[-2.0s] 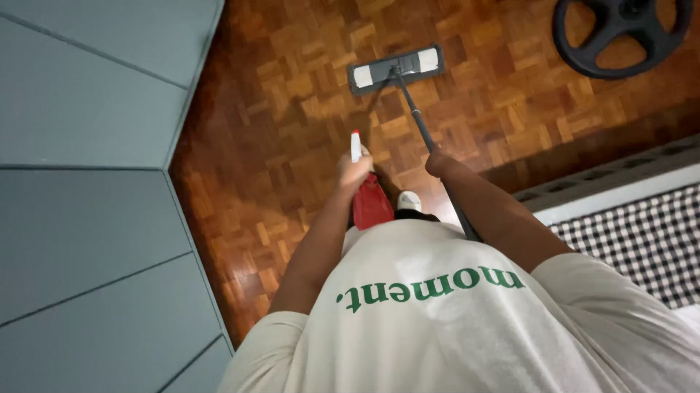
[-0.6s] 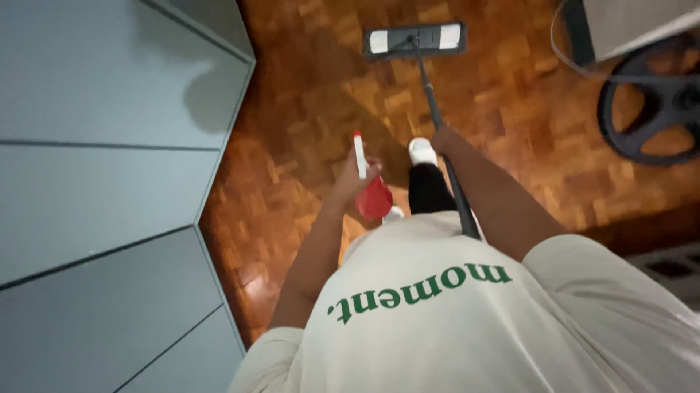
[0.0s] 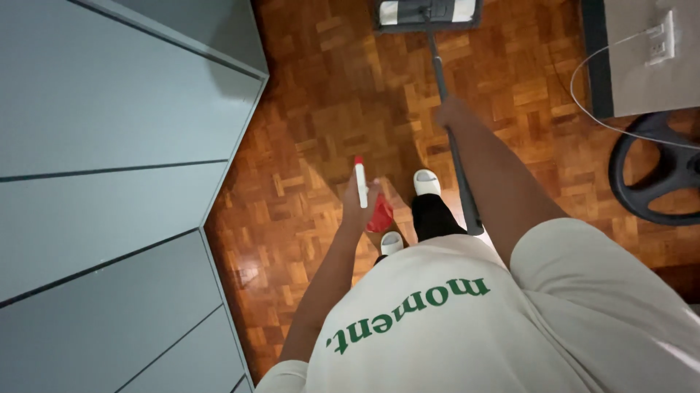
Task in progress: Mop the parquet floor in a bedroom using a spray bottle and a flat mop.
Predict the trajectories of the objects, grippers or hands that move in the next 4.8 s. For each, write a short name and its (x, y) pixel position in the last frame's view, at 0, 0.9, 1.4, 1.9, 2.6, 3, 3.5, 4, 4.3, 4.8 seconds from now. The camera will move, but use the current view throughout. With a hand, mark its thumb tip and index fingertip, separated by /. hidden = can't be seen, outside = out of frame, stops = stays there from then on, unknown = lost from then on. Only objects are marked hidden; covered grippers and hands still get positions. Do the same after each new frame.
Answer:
gray flat mop: (427, 12) (403, 112) (392, 135) (391, 61) outside (431, 37) (449, 140) (455, 201) (444, 246) (381, 266)
red spray bottle with white nozzle: (372, 201) (354, 256) (347, 274) (360, 235) (382, 202) (382, 222) (380, 291) (393, 333) (399, 372) outside
left hand: (381, 183)/(360, 165) (363, 236)/(355, 217) (355, 254)/(348, 236) (368, 214)/(359, 197) (393, 183)/(381, 167) (394, 203)/(384, 182) (393, 275)/(389, 256) (407, 321)/(400, 301) (405, 356)/(399, 340) outside/(361, 388)
right hand: (442, 114)/(449, 106) (430, 222)/(435, 205) (424, 233)/(430, 218) (417, 152)/(423, 145) (423, 99)/(430, 88) (444, 147)/(449, 138) (458, 241)/(467, 230) (476, 296)/(482, 279) (479, 340)/(484, 313) (438, 338)/(440, 314)

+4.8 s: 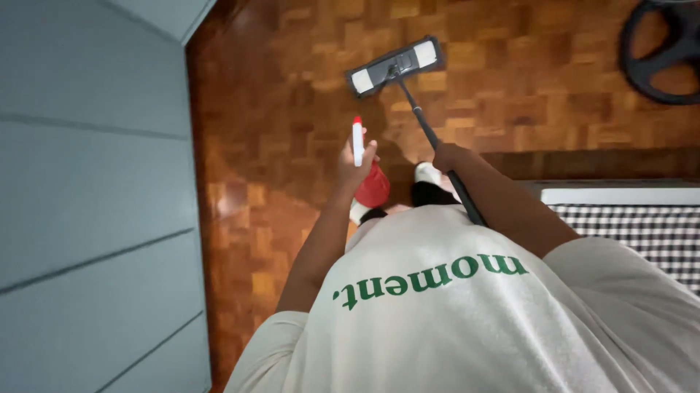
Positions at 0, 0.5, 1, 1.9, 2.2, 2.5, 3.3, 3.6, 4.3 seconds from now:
gray flat mop: (395, 67) (313, 107) (314, 98) (278, 40) (265, 23) (248, 1) outside outside outside
red spray bottle with white nozzle: (367, 170) (304, 210) (299, 213) (292, 161) (284, 143) (273, 134) (236, 102) (245, 105) (306, 88)
left hand: (374, 143)/(363, 129) (300, 177)/(294, 174) (303, 184)/(300, 176) (281, 129)/(278, 137) (267, 112)/(264, 118) (260, 104)/(257, 108) (228, 73)/(229, 82) (239, 76)/(235, 77) (301, 54)/(295, 56)
right hand: (437, 162)/(441, 145) (373, 193)/(378, 183) (369, 179)/(377, 159) (350, 109)/(350, 99) (339, 92)/(341, 86) (314, 71)/(318, 58) (266, 20)/(274, 11) (270, 31)/(274, 24) (365, 56)/(371, 54)

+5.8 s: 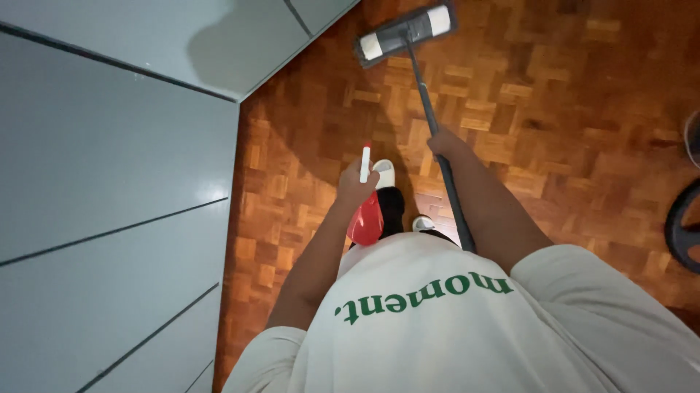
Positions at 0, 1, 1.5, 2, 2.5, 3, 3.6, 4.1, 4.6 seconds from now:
gray flat mop: (406, 33) (419, 150) (350, 201) (310, 239) (300, 217) (263, 165) (237, 110) (256, 112) (262, 104)
red spray bottle with white nozzle: (365, 201) (383, 285) (346, 333) (331, 346) (322, 347) (299, 325) (276, 276) (285, 281) (292, 278)
left hand: (377, 175)/(371, 168) (391, 260)/(384, 250) (343, 306)/(340, 299) (319, 327)/(319, 315) (318, 326)/(314, 317) (292, 300)/(288, 294) (271, 252)/(265, 244) (276, 251)/(260, 246) (290, 251)/(285, 246)
right hand: (429, 144)/(432, 134) (457, 239)/(459, 231) (415, 284)/(417, 265) (376, 298)/(375, 276) (369, 276)/(371, 275) (318, 218)/(325, 223) (291, 172)/(298, 174) (319, 184)/(324, 187) (307, 169)/(313, 171)

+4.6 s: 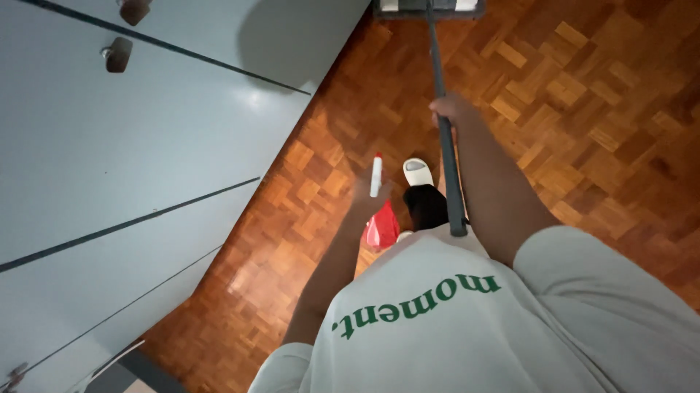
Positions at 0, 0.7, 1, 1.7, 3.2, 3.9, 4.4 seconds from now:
gray flat mop: (429, 5) (430, 33) (429, 87) (460, 200) (549, 286) (574, 224) (617, 171)
red spray bottle with white nozzle: (380, 211) (380, 223) (369, 253) (401, 318) (457, 368) (448, 315) (458, 291)
left hand: (392, 183)/(386, 175) (391, 197)/(385, 188) (385, 231)/(379, 217) (424, 306)/(421, 290) (485, 364)/(481, 348) (474, 304)/(473, 293) (486, 277)/(482, 267)
right hand: (432, 105)/(435, 110) (446, 151)/(448, 144) (436, 190)/(439, 202) (461, 290)/(468, 274) (504, 364)/(514, 347) (512, 302)/(524, 289) (552, 251)/(552, 246)

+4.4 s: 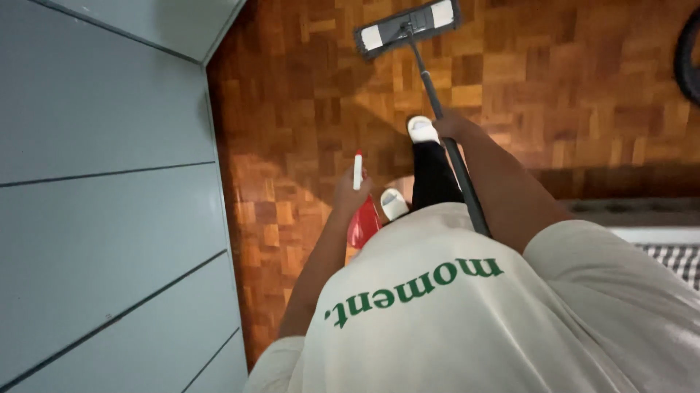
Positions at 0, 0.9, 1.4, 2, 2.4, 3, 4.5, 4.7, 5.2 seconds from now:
gray flat mop: (407, 26) outside (393, 66) (420, 121) (483, 160) (526, 189) (574, 85) (559, 125) (541, 188)
red spray bottle with white nozzle: (362, 207) (375, 168) (374, 211) (397, 240) (450, 273) (488, 295) (462, 221) (467, 233) (481, 269)
left hand: (370, 179)/(366, 174) (379, 137)/(375, 135) (383, 185)/(380, 178) (411, 220)/(408, 212) (471, 257)/(469, 247) (516, 284)/(514, 271) (487, 203)/(487, 198) (496, 216)/(494, 209) (510, 252)/(500, 240)
right hand: (430, 123)/(435, 120) (436, 55)/(440, 43) (440, 161)/(439, 148) (452, 215)/(456, 204) (499, 262)/(504, 245) (526, 291)/(533, 276) (517, 197)/(517, 188) (515, 239)/(523, 228) (520, 301)/(527, 289)

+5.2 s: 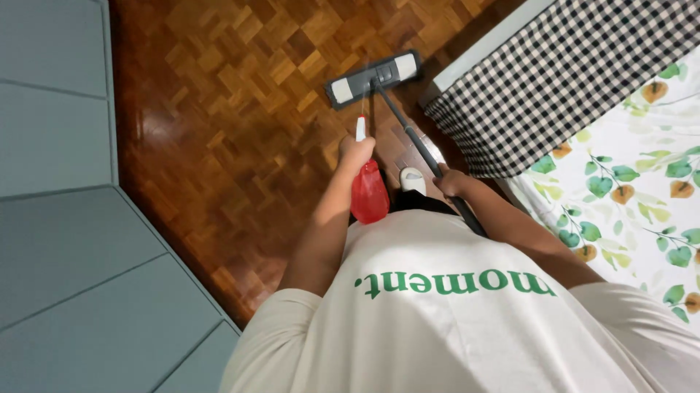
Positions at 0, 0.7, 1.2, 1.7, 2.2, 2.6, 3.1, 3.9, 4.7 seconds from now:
gray flat mop: (374, 80) (380, 80) (347, 6) outside (330, 16) (355, 80) (360, 129) (339, 193) (300, 130)
red spray bottle with white nozzle: (366, 175) (370, 181) (332, 171) (298, 147) (320, 175) (348, 210) (352, 238) (330, 303) (347, 283)
left hand: (371, 143)/(366, 141) (375, 149)/(372, 148) (333, 141)/(332, 138) (300, 120)/(298, 118) (318, 147)/(317, 144) (348, 182)/(345, 177) (350, 210)/(348, 205) (331, 280)/(328, 271) (340, 256)/(337, 252)
right hand: (434, 180)/(441, 167) (443, 190)/(442, 177) (396, 105)/(405, 92) (372, 50)/(374, 36) (389, 109)/(397, 93) (418, 174)/(424, 157) (443, 215)/(449, 195) (424, 281)/(428, 249) (368, 198)/(374, 179)

